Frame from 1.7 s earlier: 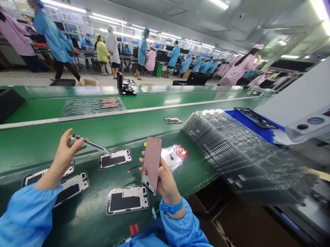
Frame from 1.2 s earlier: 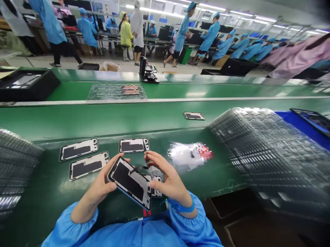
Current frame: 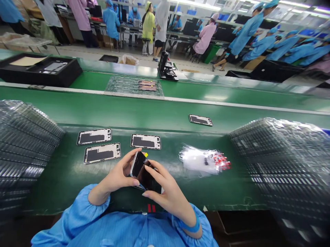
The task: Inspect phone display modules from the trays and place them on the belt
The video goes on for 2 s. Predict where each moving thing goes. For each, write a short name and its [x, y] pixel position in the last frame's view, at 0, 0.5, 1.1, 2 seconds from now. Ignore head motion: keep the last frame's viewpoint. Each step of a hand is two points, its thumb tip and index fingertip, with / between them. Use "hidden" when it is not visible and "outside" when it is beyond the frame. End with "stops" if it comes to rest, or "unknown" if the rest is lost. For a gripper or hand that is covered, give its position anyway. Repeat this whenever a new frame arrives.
black and silver phone frame: [136, 172] [135, 172] [141, 177] [143, 173]
left hand: [139, 185]/[142, 149] [140, 185]/[142, 149] [137, 198]/[142, 154] [135, 189]/[138, 151]

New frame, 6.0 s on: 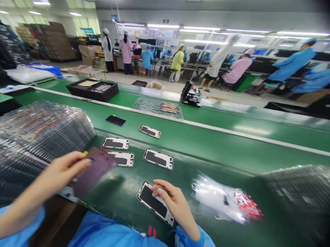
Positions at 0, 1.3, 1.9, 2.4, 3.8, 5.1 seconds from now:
phone display module with yellow tab: [94, 170] [145, 177] [146, 181] hidden [185, 176] [159, 176]
black and silver phone frame: [150, 131] [150, 131] [150, 131] [150, 131] hidden [142, 167]
phone display module with yellow tab: [85, 180] [127, 169] stops
clear protective film with red tab: hidden hidden [146, 177] [159, 189] hidden hidden
left hand: [87, 162]/[83, 161] [149, 172]/[147, 172] [151, 177]/[150, 174] unknown
right hand: [157, 187]/[152, 182] [149, 168]/[150, 168] [148, 178]/[144, 175] [166, 197]/[161, 193] [198, 171]/[177, 166] [151, 190]/[156, 163]

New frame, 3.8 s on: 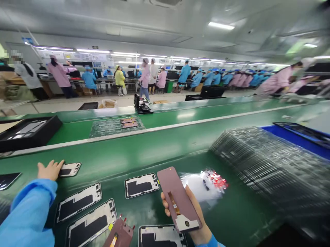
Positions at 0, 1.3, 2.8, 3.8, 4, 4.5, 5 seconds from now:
phone display module with yellow tab: [178, 199] [157, 244] outside outside outside outside [132, 238]
black and silver phone frame: hidden outside outside outside outside outside [132, 246]
right hand: [185, 185]/[166, 192] outside/[146, 211] outside/[136, 230] outside/[137, 238] outside/[136, 241] outside/[135, 236] [151, 231]/[140, 218]

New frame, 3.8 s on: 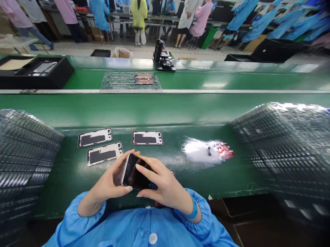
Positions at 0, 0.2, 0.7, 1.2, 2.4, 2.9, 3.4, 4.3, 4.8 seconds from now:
phone display module with yellow tab: [141, 175] [143, 174] [151, 171] [131, 164] [142, 146] [121, 162] [105, 112] [45, 111] [45, 111]
black and silver phone frame: [136, 175] [136, 175] [137, 173] [132, 160] [139, 141] [133, 155] hidden hidden hidden
phone display module with yellow tab: [111, 185] [111, 185] [111, 185] [111, 185] [111, 185] [111, 185] [112, 180] [136, 164] [145, 162]
left hand: [132, 189]/[134, 152] [131, 191]/[133, 152] [128, 187]/[131, 151] [118, 143]/[124, 146] [136, 164]/[130, 178] [123, 142]/[130, 139] [103, 102]/[102, 98] [136, 173]/[138, 160] [144, 159]/[146, 155]
right hand: [138, 197]/[136, 166] [138, 198]/[135, 168] [136, 197]/[135, 165] [148, 165]/[140, 157] [151, 160]/[143, 158] [151, 159]/[142, 164] [115, 181]/[108, 172] [149, 146]/[145, 142] [150, 152]/[147, 153]

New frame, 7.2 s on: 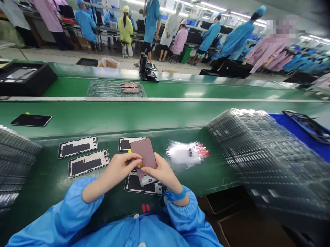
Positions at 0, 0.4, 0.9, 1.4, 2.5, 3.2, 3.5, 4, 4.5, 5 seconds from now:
phone display module with yellow tab: [145, 161] [162, 157] [171, 154] [147, 166] [134, 174] [133, 175] [132, 175] [132, 178] [130, 174] [120, 161]
black and silver phone frame: [129, 143] [133, 144] [118, 152] [125, 177] [122, 172] [121, 173] [122, 174] [128, 178] [129, 175] [120, 161]
left hand: [141, 161]/[143, 164] [126, 153]/[126, 135] [113, 147]/[109, 130] [107, 172]/[119, 149] [123, 182]/[125, 151] [123, 183]/[125, 151] [123, 187]/[125, 151] [123, 197]/[126, 155] [118, 193]/[121, 153] [103, 142]/[112, 142]
right hand: [141, 168]/[144, 159] [162, 161]/[156, 151] [181, 145]/[161, 144] [143, 182]/[141, 153] [129, 196]/[130, 163] [127, 198]/[129, 164] [127, 198]/[129, 165] [128, 200]/[130, 168] [125, 196]/[126, 166] [137, 173]/[127, 173]

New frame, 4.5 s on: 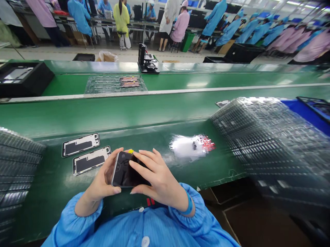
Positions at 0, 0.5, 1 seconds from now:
phone display module with yellow tab: [132, 171] [122, 158] [131, 142]
black and silver phone frame: [131, 172] [122, 158] [131, 142]
left hand: [120, 191]/[122, 149] [104, 140]/[112, 139] [129, 170]/[124, 179]
right hand: [128, 193]/[127, 163] [139, 169]/[129, 169] [143, 160]/[137, 157]

